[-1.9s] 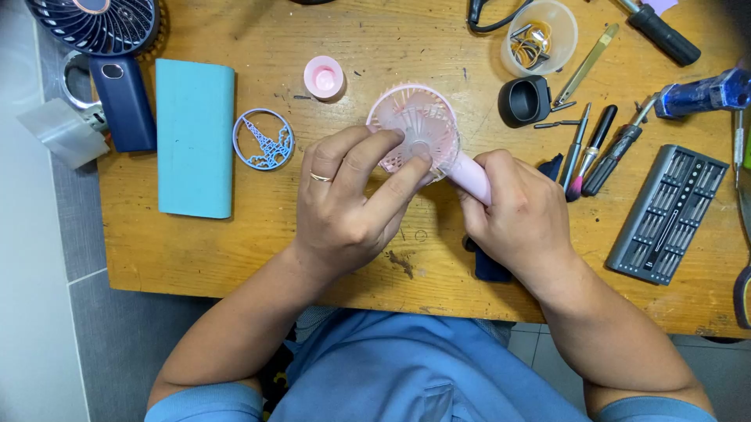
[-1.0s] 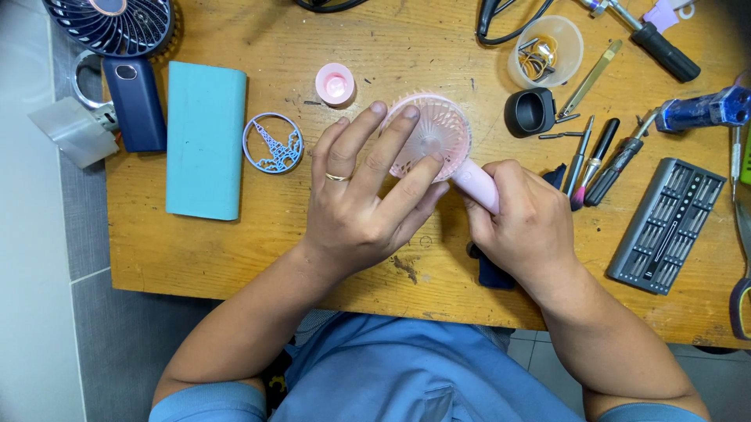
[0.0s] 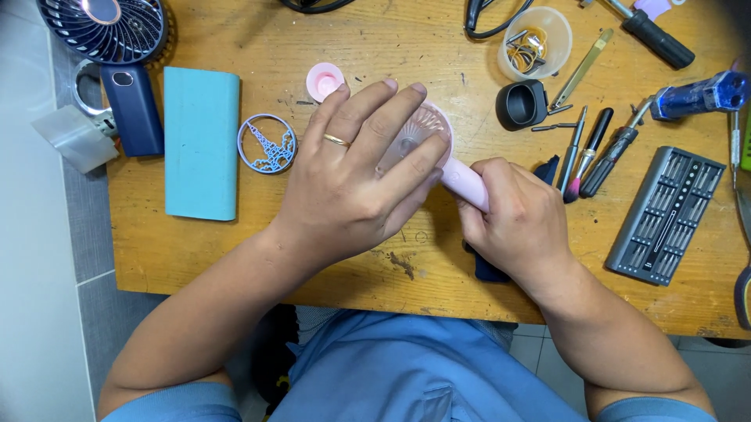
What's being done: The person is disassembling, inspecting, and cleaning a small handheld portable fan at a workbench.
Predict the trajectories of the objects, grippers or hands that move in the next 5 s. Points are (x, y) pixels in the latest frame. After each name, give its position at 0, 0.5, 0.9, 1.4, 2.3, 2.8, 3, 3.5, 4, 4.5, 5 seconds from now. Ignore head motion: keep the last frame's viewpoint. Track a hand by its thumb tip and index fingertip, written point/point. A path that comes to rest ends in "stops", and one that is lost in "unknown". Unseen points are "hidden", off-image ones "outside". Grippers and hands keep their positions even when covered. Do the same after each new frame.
pink handheld fan: (427, 150) (429, 162) (475, 146) (506, 204) (458, 262) (431, 250) (428, 247) (430, 228) (429, 222) (426, 221) (447, 214)
clear round fan grille: (420, 134) (423, 155) (476, 136) (512, 208) (460, 284) (433, 262) (430, 260) (431, 237) (432, 228) (428, 226) (449, 222)
left hand: (434, 164)/(440, 132) (429, 173)/(436, 94) (374, 138)/(391, 59) (405, 152)/(445, 124) (348, 195)/(458, 167) (367, 164)/(470, 144) (368, 158)/(469, 149) (381, 154)/(467, 153) (381, 151)/(463, 146) (380, 145)/(463, 145) (365, 141)/(439, 127)
right hand: (472, 192)/(476, 177) (456, 207)/(437, 189) (476, 195)/(460, 164) (492, 272)/(469, 235) (458, 316)/(443, 248) (444, 304)/(429, 284) (440, 300)/(426, 277) (437, 285)/(423, 255) (438, 278)/(418, 248) (436, 275)/(416, 248) (447, 275)/(432, 243)

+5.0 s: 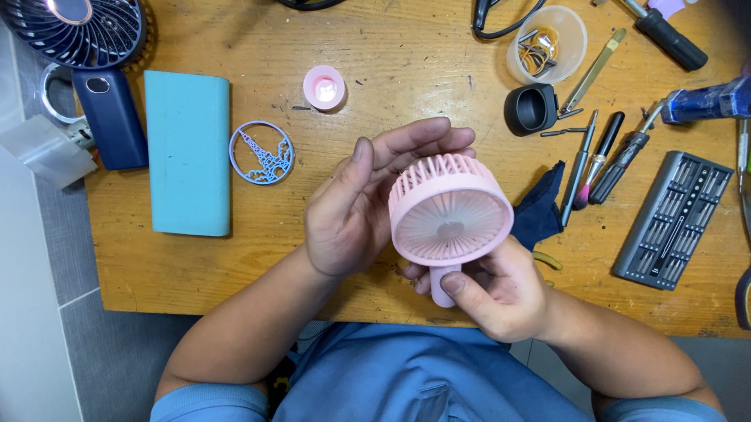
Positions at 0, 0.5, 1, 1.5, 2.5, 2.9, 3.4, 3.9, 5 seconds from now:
pink handheld fan: (449, 218) (523, 354) (518, 415) (497, 327) (458, 170) (454, 161) (456, 156) (456, 153) (465, 192)
clear round fan grille: (452, 226) hidden hidden hidden (458, 168) (448, 159) (446, 153) (444, 151) (455, 181)
dark gray precision screwdriver: (578, 170) (578, 170) (578, 170) (578, 170) (578, 170) (578, 170) (578, 170) (578, 170) (594, 150)
small metal screwdriver bit: (595, 114) (595, 114) (595, 114) (595, 114) (595, 114) (595, 114) (595, 114) (595, 114) (609, 103)
left hand: (362, 144)/(442, 127) (420, 176)/(469, 152) (441, 184)/(480, 167) (450, 193)/(481, 171) (439, 196)/(429, 104) (454, 191)/(434, 126) (449, 191)/(449, 130) (452, 195)/(432, 124) (446, 151)/(469, 130)
right hand: (450, 283)/(433, 249) (515, 342)/(470, 242) (500, 170)/(475, 130) outside (465, 228)/(456, 181) (462, 214)/(457, 188) (468, 206)/(471, 183) (472, 205)/(473, 181) (586, 159)/(615, 151)

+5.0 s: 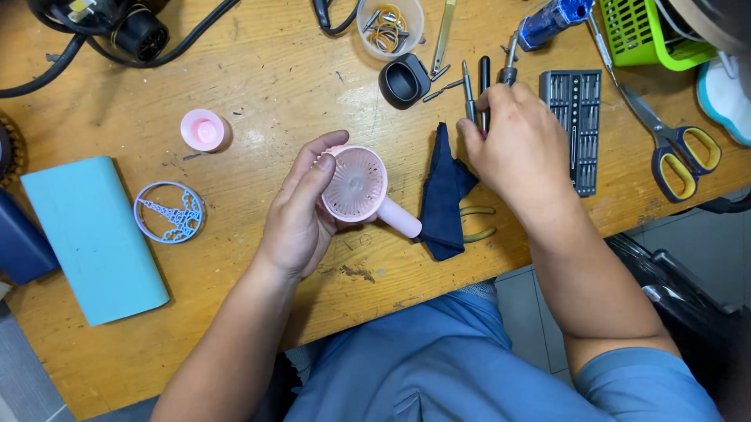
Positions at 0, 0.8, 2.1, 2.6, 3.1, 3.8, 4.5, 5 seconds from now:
pink handheld fan: (363, 191) (355, 191) (352, 195) (311, 179) (322, 179) (325, 156) (346, 159) (351, 156)
clear round fan grille: (353, 184) (343, 184) (367, 205) (339, 132) (285, 123) stops
dark gray precision screwdriver: (471, 110) (424, 187) (424, 192) (429, 141) (406, 148) (370, 146) stops
small metal screwdriver bit: (464, 66) (378, 168) hidden (399, 121) (374, 136) (352, 136) stops
left hand: (324, 162)/(347, 135) (317, 163)/(341, 136) (323, 170)/(346, 138) (292, 154)/(304, 137) (279, 154)/(305, 117) (360, 209)/(353, 177) (359, 208)/(362, 183) (358, 202)/(361, 176)
right hand: (470, 119)/(490, 104) (452, 192)/(451, 181) (457, 195)/(446, 183) (454, 135)/(463, 134) (442, 154)/(432, 133) (357, 209)/(344, 184) (354, 221)/(339, 184) (367, 217)/(346, 183)

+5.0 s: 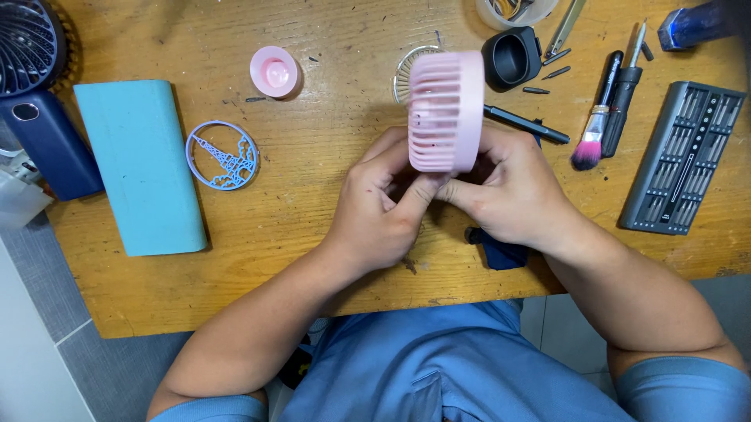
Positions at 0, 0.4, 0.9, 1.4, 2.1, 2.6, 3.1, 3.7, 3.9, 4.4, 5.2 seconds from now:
pink handheld fan: (445, 117) (438, 99) (431, 107) (444, 109) (442, 116) (447, 121) (432, 126) (359, 87) (378, 77) (378, 56) (387, 83)
dark gray precision screwdriver: (516, 121) (516, 121) (516, 121) (516, 121) (516, 121) (516, 121) (516, 121) (516, 121) (468, 107) (586, 117) (678, 141)
small metal screwdriver bit: (454, 93) (454, 93) (454, 93) (454, 93) (454, 93) (454, 93) (454, 93) (454, 93) (442, 105) (543, 115) hidden
small metal screwdriver bit: (556, 73) (556, 73) (556, 73) (556, 73) (556, 73) (556, 73) (556, 73) (556, 73) (556, 73) (556, 73) (546, 101)
left hand: (443, 176)/(455, 145) (441, 171)/(446, 141) (440, 175)/(447, 144) (447, 189)/(446, 150) (437, 202)/(445, 144) (437, 204)/(443, 137) (435, 204)/(437, 148) (402, 151)/(418, 137) (408, 139)/(417, 100) (406, 128)/(410, 102) (432, 159)/(429, 148)
right hand: (440, 191)/(426, 147) (438, 190)/(425, 139) (439, 185)/(427, 146) (442, 201)/(433, 151) (439, 212)/(428, 163) (435, 212)/(422, 170) (432, 214)/(419, 171) (468, 123)/(486, 94) (455, 107)/(460, 101) (558, 115)/(567, 111) (548, 117)/(550, 103)

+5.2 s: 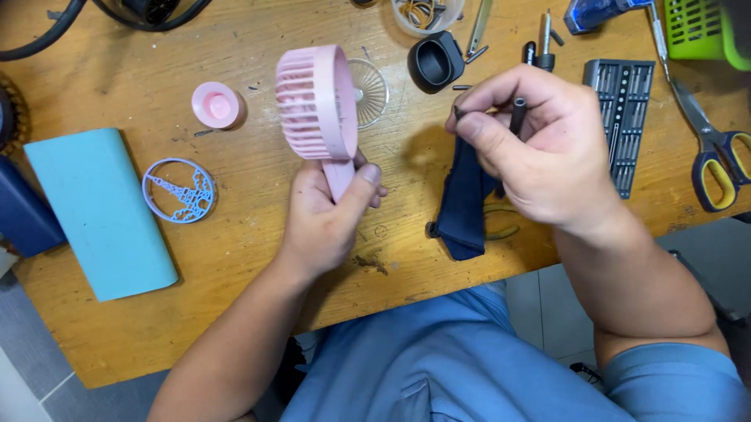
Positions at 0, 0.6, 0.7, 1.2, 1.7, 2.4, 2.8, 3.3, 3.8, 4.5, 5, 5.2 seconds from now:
pink handheld fan: (322, 115) (327, 131) (326, 131) (354, 135) (325, 116) (341, 106) (343, 105) (341, 106) (373, 113) (356, 109) (368, 104) (352, 106)
dark gray precision screwdriver: (513, 131) (418, 139) (418, 137) (415, 138) (466, 170) (409, 197) (408, 195) (407, 193) (433, 186) (388, 176) (422, 191) (378, 183)
small metal screwdriver bit: (456, 111) (473, 57) (469, 57) (466, 69) (418, 112) (356, 167) (359, 165) (361, 164) (382, 169) (374, 171) (373, 177) (364, 177)
left hand: (373, 175)/(371, 166) (399, 185)/(393, 173) (396, 185)/(393, 173) (393, 181)/(385, 171) (317, 159)/(352, 126) (337, 163)/(358, 128) (337, 161)/(358, 128) (339, 164)/(359, 130) (359, 173)/(376, 160) (339, 162)/(366, 132) (347, 161)/(373, 141) (339, 158)/(368, 138)
right hand: (464, 124)/(463, 112) (476, 69)/(468, 42) (462, 79)/(475, 30) (469, 79)/(463, 49) (466, 131)/(469, 76) (409, 195)/(388, 175) (409, 193)/(388, 174) (410, 194)/(391, 173) (426, 190)/(414, 174) (429, 187)/(401, 171) (413, 193)/(407, 183) (420, 199)/(390, 175)

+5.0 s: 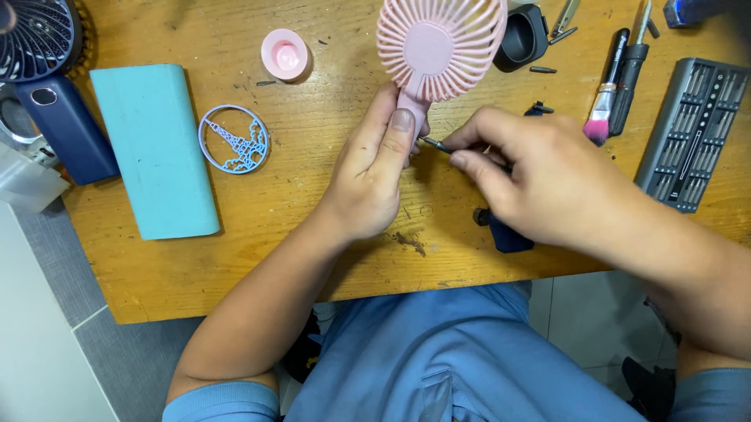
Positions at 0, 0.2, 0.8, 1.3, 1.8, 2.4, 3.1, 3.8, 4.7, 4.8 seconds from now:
pink handheld fan: (435, 56) (418, 56) (387, 46) (394, 55) (394, 55) (398, 58) (399, 58) (374, 48) (337, 37) (323, 40)
dark gray precision screwdriver: (481, 157) (439, 142) (479, 186) (438, 173) (439, 173) (443, 170) (436, 165) (438, 162) (450, 150) (449, 147)
small metal screwdriver bit: (425, 140) (419, 136) (424, 161) (398, 161) (399, 161) (403, 160) (401, 158) (398, 153) (413, 132) (411, 127)
left hand: (404, 117)/(431, 100) (397, 112)/(427, 95) (371, 91)/(414, 68) (367, 89)/(418, 86) (364, 87)/(426, 83) (365, 92)/(426, 90) (368, 95)/(426, 87) (352, 76)/(410, 56) (343, 75)/(371, 34) (346, 81)/(371, 46)
right hand: (464, 162)/(459, 150) (473, 167)/(447, 138) (474, 201)/(457, 168) (469, 186)/(441, 151) (472, 185)/(445, 152) (468, 184)/(447, 159) (488, 174)/(445, 143) (475, 174)/(443, 143) (482, 168)/(462, 130) (480, 164)/(458, 124)

